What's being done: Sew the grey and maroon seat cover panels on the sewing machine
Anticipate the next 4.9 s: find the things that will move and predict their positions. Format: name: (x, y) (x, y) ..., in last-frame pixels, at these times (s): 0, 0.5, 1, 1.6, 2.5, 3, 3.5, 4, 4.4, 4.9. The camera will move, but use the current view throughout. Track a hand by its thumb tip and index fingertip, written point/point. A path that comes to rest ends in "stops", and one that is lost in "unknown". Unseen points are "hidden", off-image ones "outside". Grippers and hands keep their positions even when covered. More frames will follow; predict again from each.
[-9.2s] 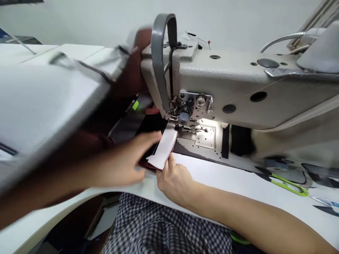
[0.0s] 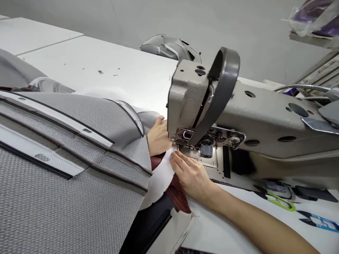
grey and maroon seat cover: (85, 152) (86, 149) (79, 157) (104, 145) (101, 126) (100, 122) (115, 107) (113, 112) (105, 115) (108, 107)
right hand: (179, 168)/(170, 160) (177, 166)/(171, 157) (177, 170)/(173, 163) (180, 178)/(173, 171) (182, 176)/(173, 169) (182, 171)/(178, 169) (178, 167)/(176, 164) (178, 172)/(173, 161) (182, 172)/(173, 162) (179, 166)/(173, 157)

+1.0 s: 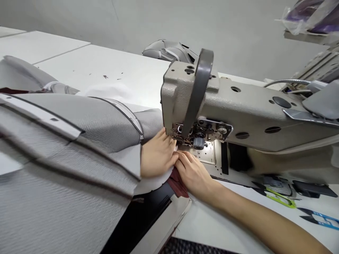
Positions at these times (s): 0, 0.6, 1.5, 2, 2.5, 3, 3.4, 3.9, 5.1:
grey and maroon seat cover: (85, 152) (106, 142) (104, 124) (103, 120) (116, 107) (114, 111) (107, 115) (111, 107) (106, 102)
left hand: (180, 158)/(180, 147) (170, 158)/(173, 160) (171, 155)/(168, 161) (172, 156)/(172, 162) (163, 155)/(169, 160) (167, 150)/(170, 156) (169, 155)/(174, 159) (170, 149)/(171, 154) (172, 153)/(171, 157)
right hand: (175, 166)/(172, 160) (178, 173)/(172, 167) (180, 171)/(172, 165) (181, 168)/(177, 165) (176, 164)/(175, 161) (176, 168)/(171, 157) (180, 168)/(172, 160) (178, 163)/(172, 155) (174, 168)/(171, 165)

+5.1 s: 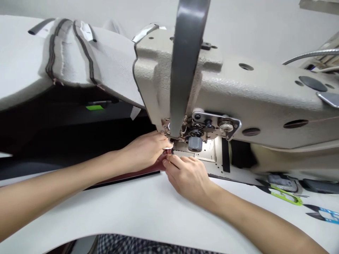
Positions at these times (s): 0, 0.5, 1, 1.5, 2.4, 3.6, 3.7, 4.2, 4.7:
grey and maroon seat cover: (79, 95) (82, 96) (78, 95) (77, 93) (84, 94) (81, 90) (81, 91) (74, 89) (61, 85)
left hand: (167, 152)/(166, 157) (166, 137)/(171, 142) (165, 150)/(168, 154) (165, 150)/(167, 153) (166, 153)/(168, 156) (163, 148)/(173, 150) (162, 144)/(171, 147) (160, 140)/(170, 145) (130, 98)/(136, 95)
right hand: (171, 169)/(167, 166) (172, 170)/(161, 160) (172, 170)/(162, 161) (180, 162)/(171, 162) (176, 170)/(165, 162) (163, 172)/(160, 157) (163, 172)/(158, 162) (164, 171)/(158, 163) (160, 170)/(156, 165)

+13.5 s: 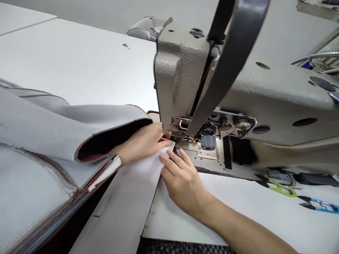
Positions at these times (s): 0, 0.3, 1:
grey and maroon seat cover: (71, 159) (69, 166) (59, 172)
right hand: (169, 170)/(164, 172) (174, 163)/(166, 167) (162, 190)/(160, 189)

